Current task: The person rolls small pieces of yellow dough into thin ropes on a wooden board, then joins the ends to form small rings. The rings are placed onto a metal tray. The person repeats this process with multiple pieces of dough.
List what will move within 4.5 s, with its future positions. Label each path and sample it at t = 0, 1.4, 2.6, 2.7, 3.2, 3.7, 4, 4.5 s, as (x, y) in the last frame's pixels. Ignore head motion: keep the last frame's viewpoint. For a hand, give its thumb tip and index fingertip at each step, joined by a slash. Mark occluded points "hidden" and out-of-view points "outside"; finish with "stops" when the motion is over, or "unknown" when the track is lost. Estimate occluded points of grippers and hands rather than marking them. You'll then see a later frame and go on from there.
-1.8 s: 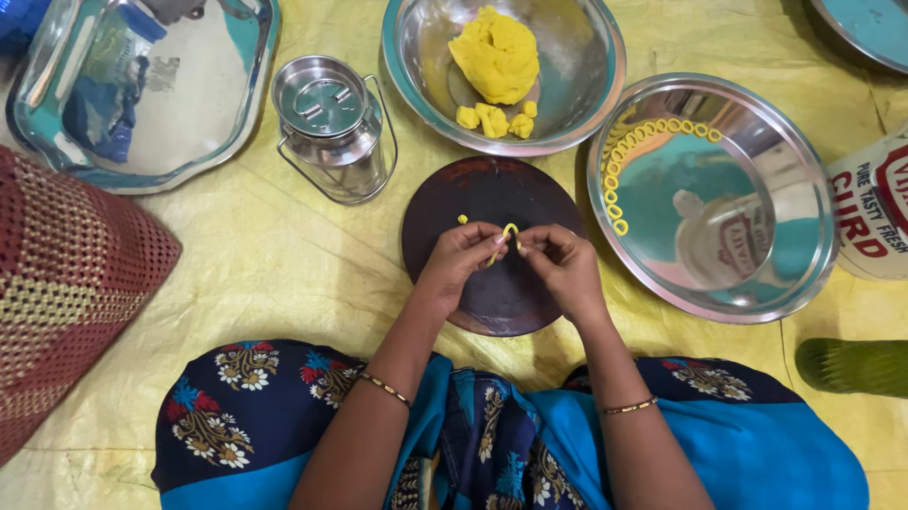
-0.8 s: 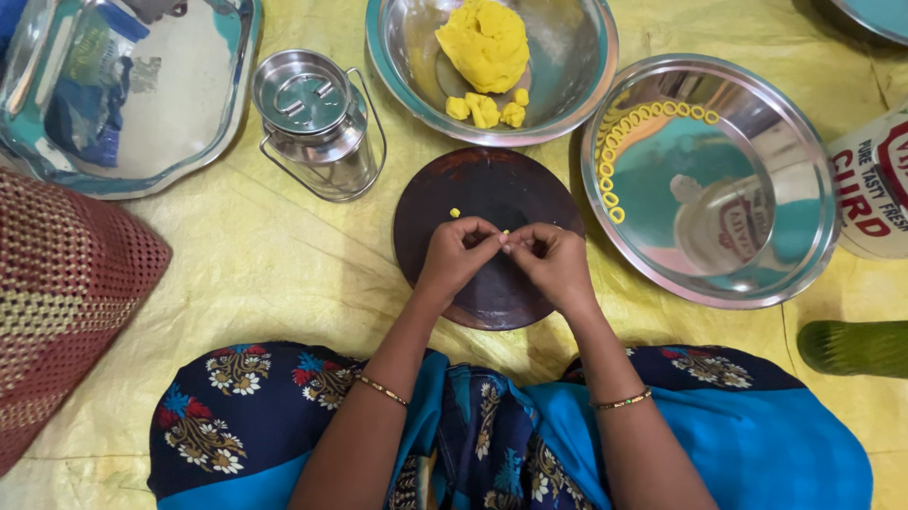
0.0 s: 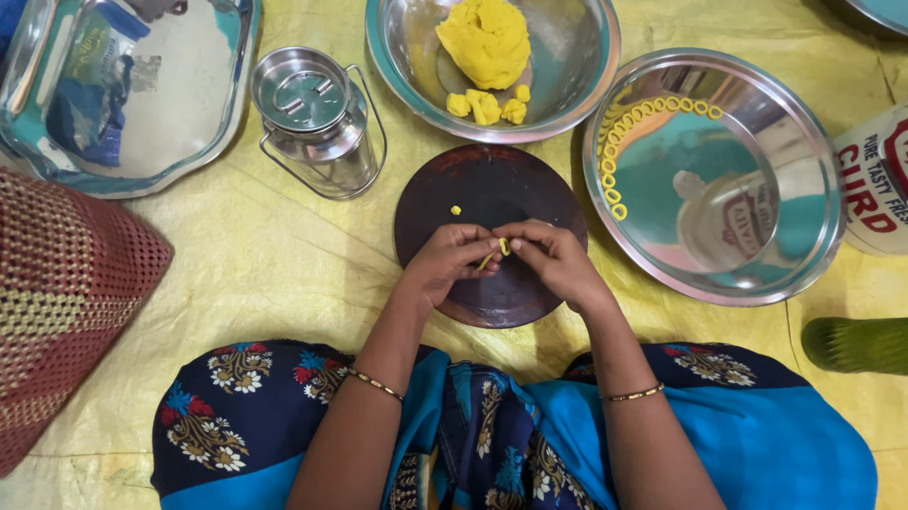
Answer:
yellow dough ring: (504, 246) (513, 240) (498, 239) (498, 237) (507, 247) (497, 228) stops
left hand: (497, 240)/(497, 249) (506, 232)/(502, 217) (498, 233)/(497, 235) (497, 233)/(497, 235) (502, 239)/(505, 246) (491, 225)/(498, 227) stops
right hand: (512, 245)/(498, 235) (523, 233)/(515, 226) (520, 234)/(516, 221) (514, 240)/(509, 223) (514, 239)/(512, 224) (525, 230)/(521, 215) (521, 241)/(519, 225) (508, 246)/(510, 230)

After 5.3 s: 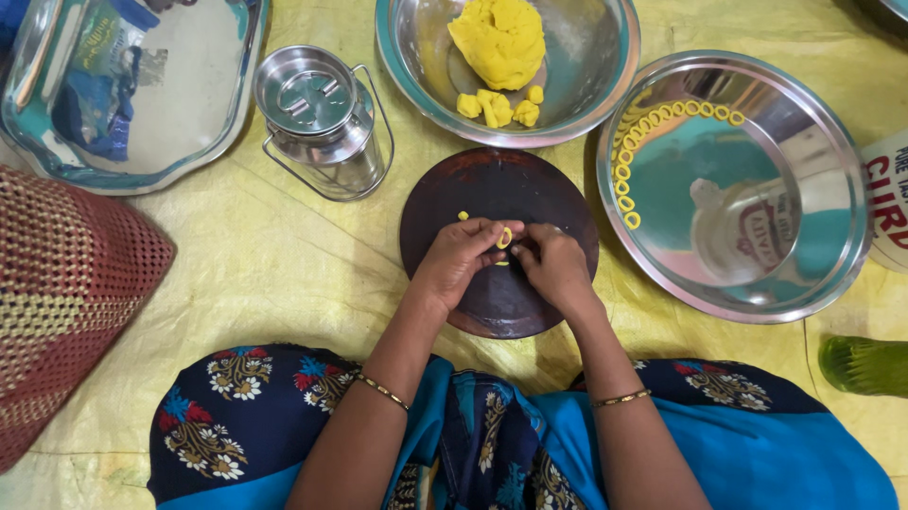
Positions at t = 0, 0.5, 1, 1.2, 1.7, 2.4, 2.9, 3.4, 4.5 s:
yellow dough ring: (504, 237) (509, 233) (532, 233) (620, 197) (652, 235) (641, 234) (646, 235) (650, 241) (650, 241)
left hand: (498, 226)/(512, 230) (509, 237)/(501, 233) (488, 223)/(483, 221) (486, 225)/(482, 220) (486, 227)/(483, 223) (482, 229)/(481, 225) (470, 234)/(467, 229) (489, 260)/(487, 257) (456, 226)/(456, 217)
right hand: (518, 250)/(522, 236) (526, 229)/(510, 223) (546, 229)/(538, 216) (626, 195)/(625, 184) (654, 229)/(656, 223) (646, 233)/(649, 227) (649, 235)/(660, 228) (554, 225)/(553, 215) (506, 247)/(505, 233)

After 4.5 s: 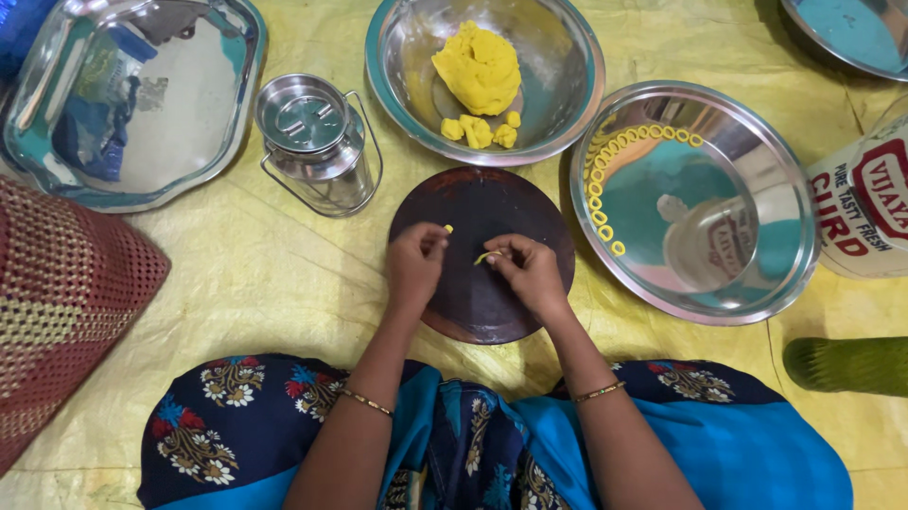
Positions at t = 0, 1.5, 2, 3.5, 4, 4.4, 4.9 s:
thin yellow dough rope: (485, 256) (483, 296) hidden hidden hidden hidden hidden
tiny yellow dough ball: (448, 228) (470, 286) hidden hidden hidden hidden hidden
left hand: (443, 240)/(443, 233) (464, 261)/(477, 255) (429, 269)/(491, 247) (470, 294)/(524, 277) (451, 278)/(505, 256) (464, 286)/(529, 271) (434, 274)/(491, 239)
right hand: (490, 260)/(489, 247) (504, 255)/(495, 233) (454, 325)/(464, 260) (478, 293)/(505, 233) (451, 295)/(466, 248) (511, 277)/(534, 220) (454, 299)/(470, 249)

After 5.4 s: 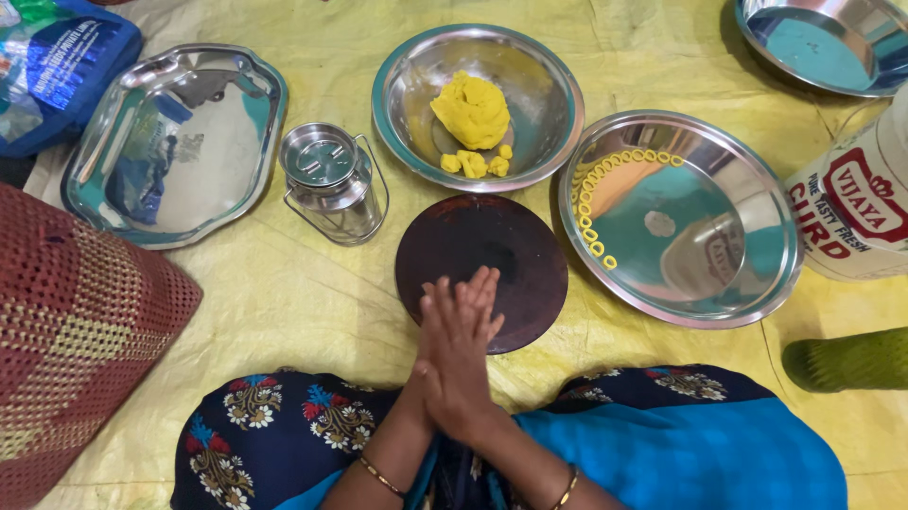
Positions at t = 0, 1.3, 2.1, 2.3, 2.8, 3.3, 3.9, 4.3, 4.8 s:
thin yellow dough rope: hidden (504, 307) (499, 309) (498, 309) (495, 310) (489, 304) (466, 289) (460, 292) (456, 292)
left hand: (438, 294)/(487, 269) (430, 278)/(505, 282) (523, 245)/(485, 207) (523, 255)/(494, 210) (511, 325)/(477, 265) (478, 303)/(476, 294) (447, 297)/(442, 291) (450, 297)/(444, 300) (439, 324)/(445, 305)
right hand: (426, 332)/(446, 284) (577, 252)/(596, 236) (570, 257)/(587, 247) (572, 257)/(587, 248) (577, 255)/(588, 243) (521, 260)/(519, 253) (487, 295)/(483, 274) (480, 298)/(467, 280) (478, 301)/(468, 278)

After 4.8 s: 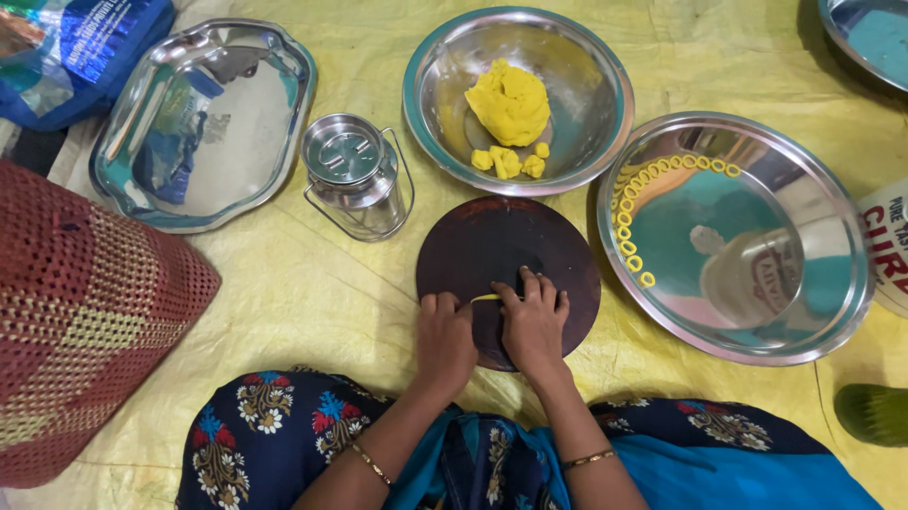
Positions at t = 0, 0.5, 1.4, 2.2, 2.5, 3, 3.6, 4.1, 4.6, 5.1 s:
thin yellow dough rope: (484, 297) (482, 297) (483, 296) (484, 293) (487, 292) (485, 292) (513, 294) hidden hidden hidden
left hand: (464, 331)/(471, 311) (467, 327)/(459, 296) (479, 335)/(475, 298) (479, 336)/(474, 293) (477, 325)/(474, 286) (472, 327)/(471, 287) (527, 323)/(500, 270) (537, 300)/(518, 242) (541, 308)/(531, 248) (543, 305)/(536, 242)

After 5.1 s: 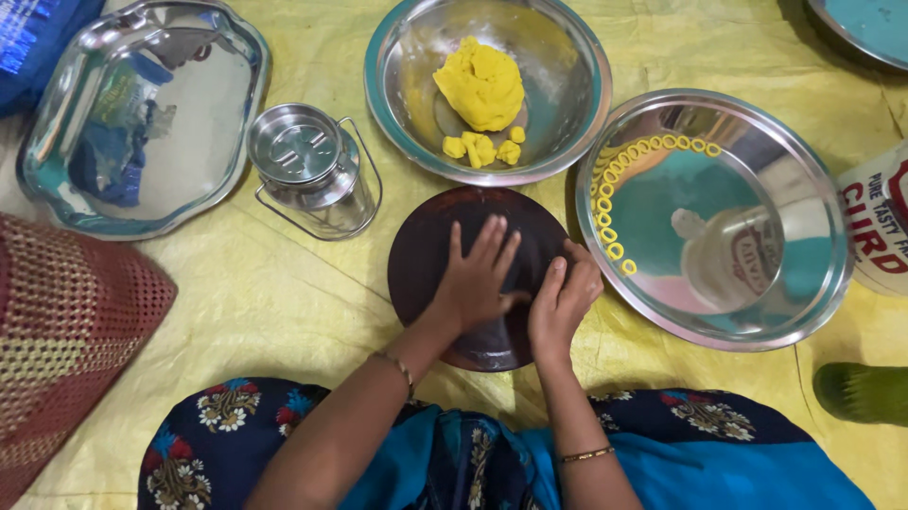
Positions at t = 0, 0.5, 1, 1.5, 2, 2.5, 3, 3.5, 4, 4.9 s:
thin yellow dough rope: hidden (475, 320) (503, 279) (470, 316) (482, 293) (468, 321) (486, 293) (467, 317) (468, 295) (473, 288)
left hand: (522, 299)/(513, 233) (519, 409)/(491, 333) (520, 290)/(490, 232) (506, 396)/(473, 325) (497, 322)/(459, 263) (496, 410)/(468, 334) (497, 341)/(469, 278) (512, 403)/(495, 329) (522, 351)/(498, 286) (508, 317)/(478, 259)
right hand: (558, 261)/(568, 247) (564, 261)/(578, 245) (561, 262)/(577, 246) (560, 262)/(578, 245) (557, 263)/(577, 246) (553, 263)/(574, 248) (553, 263)/(575, 248) (555, 263)/(577, 247) (560, 262)/(581, 246) (559, 261)/(591, 247)

